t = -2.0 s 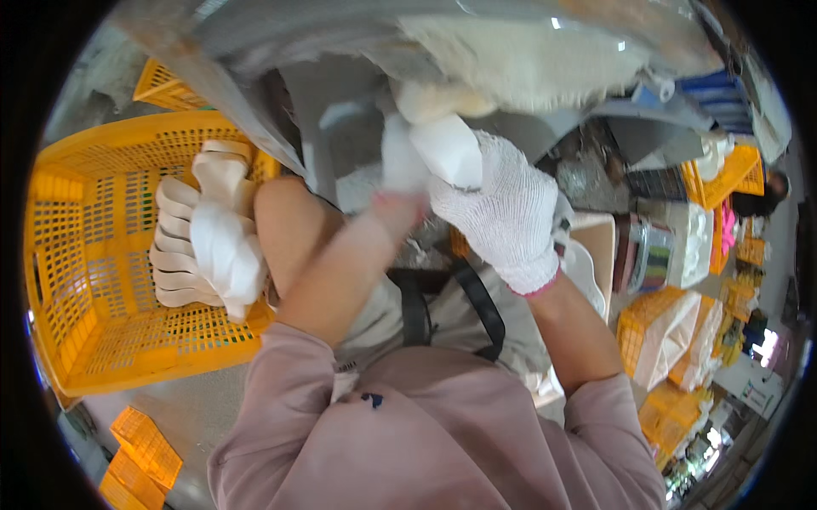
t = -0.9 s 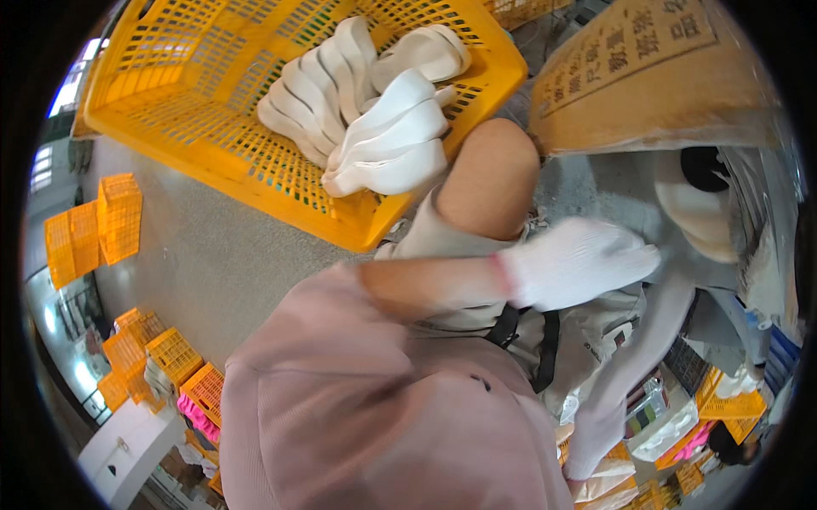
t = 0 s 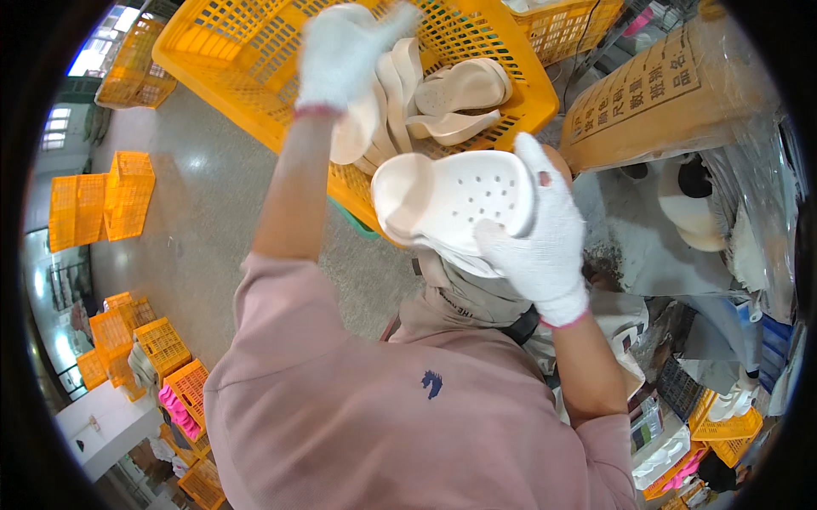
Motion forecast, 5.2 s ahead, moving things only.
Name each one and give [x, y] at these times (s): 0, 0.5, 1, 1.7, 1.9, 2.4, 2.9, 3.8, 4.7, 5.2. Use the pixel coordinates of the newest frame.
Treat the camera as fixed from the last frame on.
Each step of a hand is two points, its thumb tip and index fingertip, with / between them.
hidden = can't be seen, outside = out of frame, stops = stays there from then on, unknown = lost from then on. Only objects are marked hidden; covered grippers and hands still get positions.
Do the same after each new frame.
stack of white foam shoe soles: [449, 207] [488, 295] [641, 419] stops
white foam shoe sole: [357, 125] [405, 122] [608, 309] [613, 286] [651, 321] [674, 285] [636, 247] [640, 247] [676, 271] [646, 262]
white foam shoe sole: [347, 18] [409, 40] stops
left hand: [416, 28]/[385, 28] [419, 73]/[387, 68] [645, 303]/[639, 278] [639, 261]/[633, 255] [665, 286]/[657, 286] [660, 241]/[661, 233] [639, 250]/[631, 228] [644, 243]/[640, 233] [665, 242]/[669, 232] [647, 241]/[638, 243]
right hand: [479, 228]/[516, 144] [578, 327]/[595, 281] [641, 346]/[643, 336] [659, 390]/[655, 388] [619, 375]/[641, 375] [677, 324]/[700, 310] [689, 250]/[687, 257] [691, 252]/[692, 248] [676, 306]/[690, 292] [639, 318]/[654, 295]

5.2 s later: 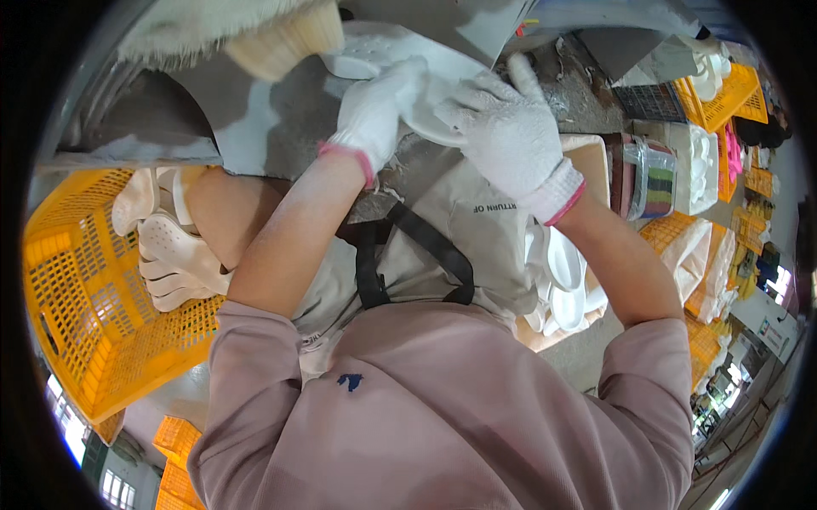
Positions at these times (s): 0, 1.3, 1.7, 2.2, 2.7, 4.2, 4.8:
white foam shoe sole: [419, 79] [390, 155] [382, 137] [359, 76] [337, 69] [417, 137] [427, 157]
left hand: [395, 64]/[405, 69] [342, 49]/[376, 38] [352, 75]/[386, 58] [330, 42]/[352, 27] [316, 63]/[347, 41] [321, 55]/[364, 47] [325, 92]/[341, 69]
right hand: [465, 146]/[441, 110] [339, 178]/[351, 116] [394, 239]/[398, 176] [326, 126]/[351, 88] [301, 129]/[321, 84] [463, 166]/[452, 132] [473, 261]/[478, 217]

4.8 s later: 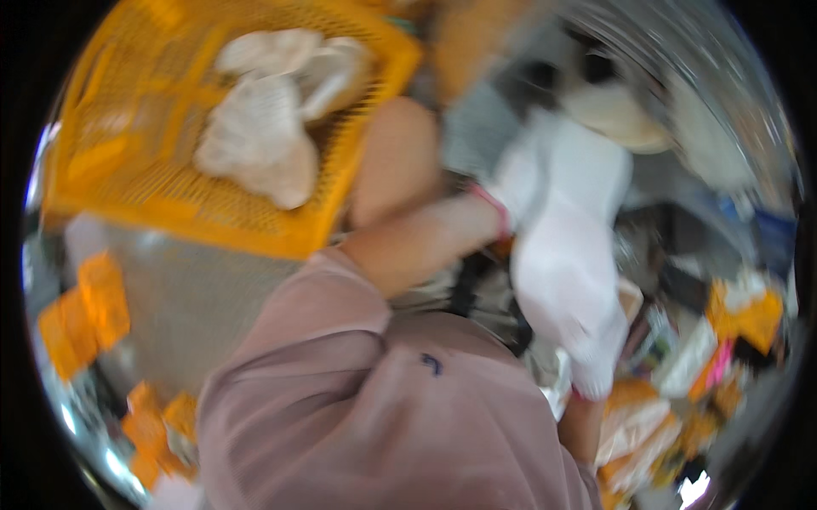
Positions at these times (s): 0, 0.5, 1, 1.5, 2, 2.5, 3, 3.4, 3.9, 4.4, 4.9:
white foam shoe sole: [278, 140] [278, 140] [282, 133] [577, 233] [634, 192] [572, 149] [645, 199] [581, 142] [633, 192] [565, 152] [552, 212]
left hand: [542, 130]/[549, 121] [575, 163]/[587, 155] [274, 114]/[266, 128] [561, 182]/[566, 184] [605, 120]/[618, 113] [540, 134]/[515, 114] [628, 146]/[616, 160] [548, 121]/[522, 110] [621, 141]/[613, 143] [568, 110]/[573, 108] [559, 111]/[581, 130]
right hand: [550, 319]/[565, 290] [559, 312]/[587, 282] [590, 311]/[612, 294] [597, 307]/[611, 289] [644, 238]/[672, 214] [640, 151]/[638, 147] [647, 228]/[676, 211] [636, 154]/[642, 151] [620, 243]/[626, 197] [557, 194]/[571, 190] [544, 197]/[546, 182]

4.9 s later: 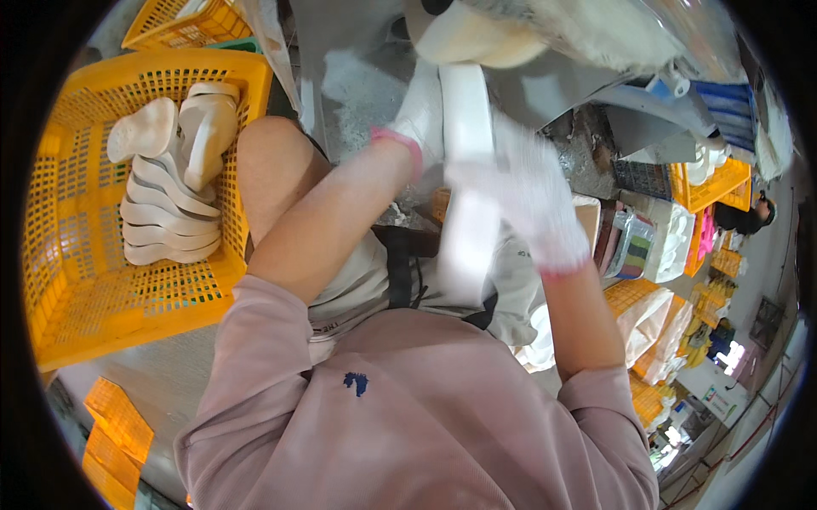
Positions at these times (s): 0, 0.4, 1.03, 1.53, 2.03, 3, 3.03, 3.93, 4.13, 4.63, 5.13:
white foam shoe sole: [470, 172] [468, 150] [462, 103] [459, 80] [461, 135] [559, 250] [555, 253] hidden hidden hidden hidden
white foam shoe sole: [207, 143] [207, 143] [207, 143] [207, 143] [207, 143] hidden hidden [452, 203] [527, 180] [531, 109] [438, 107]
left hand: [442, 62]/[474, 73] [473, 58]/[486, 53] [433, 46]/[466, 49] [405, 59]/[438, 51] [424, 68]/[446, 63] [511, 160]/[502, 150] [507, 164]/[504, 153] [528, 297]/[533, 273] [509, 141]/[503, 132] [518, 65]/[520, 54] [460, 106]/[436, 81]
right hand: [449, 164]/[449, 145] [470, 127]/[468, 106] [442, 158]/[476, 114] [421, 107]/[446, 88] [452, 225]/[461, 177] [541, 269]/[544, 262] [539, 263]/[542, 256] [566, 236]/[559, 216] [582, 277]/[601, 251] [592, 159]/[607, 132] [545, 67]/[541, 70]

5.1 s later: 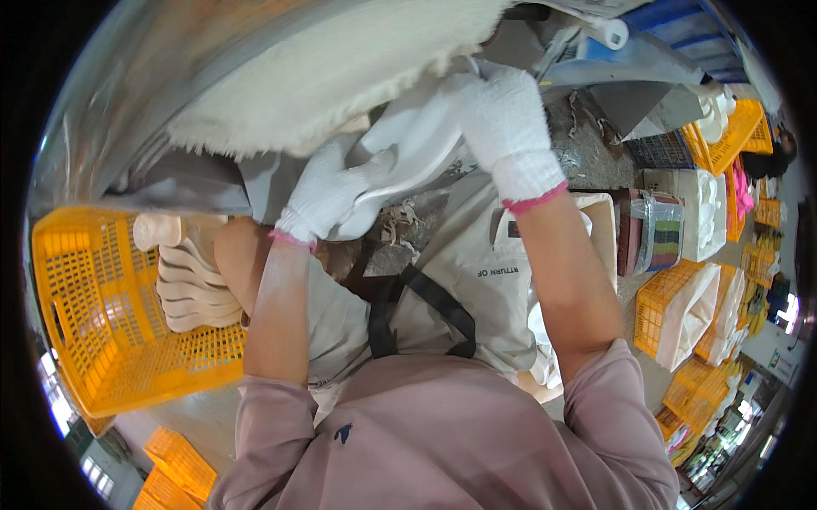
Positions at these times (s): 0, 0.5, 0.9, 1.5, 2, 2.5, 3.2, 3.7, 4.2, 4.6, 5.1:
white foam shoe sole: [408, 147] [503, 157] [471, 97] [458, 143] [388, 204] [374, 151] [400, 217] [387, 199] [372, 148] [384, 172] [431, 228]
left hand: [388, 157]/[373, 135] [464, 116]/[470, 120] [431, 106]/[424, 83] [440, 150]/[433, 130] [345, 132]/[394, 121] [370, 117]/[383, 112] [363, 109]/[394, 103] [338, 124]/[383, 110] [326, 128]/[370, 108] [369, 115]/[394, 112] [352, 127]/[393, 111]
right hand: [453, 85]/[456, 88] [490, 210]/[546, 135] [474, 124]/[518, 74] [459, 118]/[467, 105] [401, 243]/[387, 202] [376, 193]/[378, 165] [350, 243]/[365, 190] [386, 287]/[410, 240] [348, 186]/[365, 147] [391, 240]/[401, 209] [499, 296]/[504, 263]

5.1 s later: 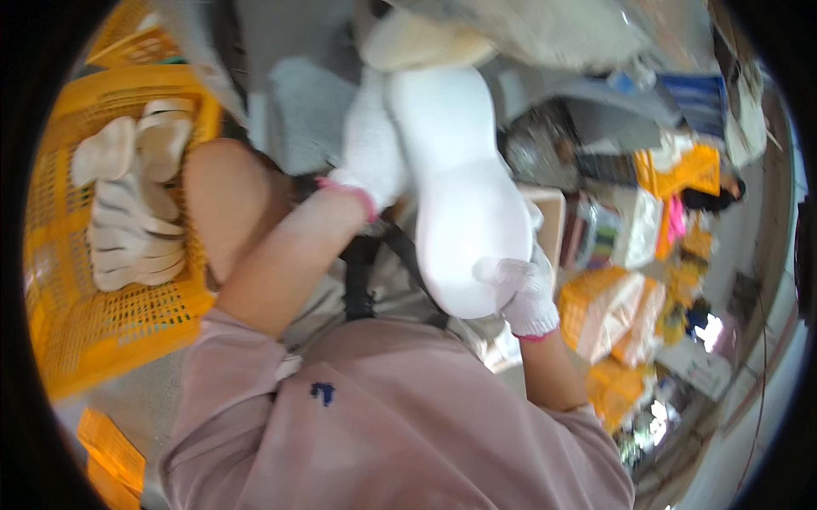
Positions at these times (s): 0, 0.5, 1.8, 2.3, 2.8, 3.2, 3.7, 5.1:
white foam shoe sole: [162, 147] [160, 136] [523, 183] [457, 75] [410, 124] [524, 147] [512, 93] [421, 158]
left hand: [389, 68]/[428, 68] [142, 128]/[134, 114] [499, 128]/[498, 113] [408, 63]/[402, 50] [421, 132]/[402, 104] [507, 107]/[504, 123] [471, 79]/[466, 67] [389, 66]/[451, 82]
right hand: [490, 262]/[488, 233] [529, 320]/[543, 297] [534, 282]/[573, 239] [526, 106]/[532, 95] [486, 62]/[482, 58] [532, 186]/[562, 142] [537, 135]/[581, 108] [454, 225]/[443, 175]

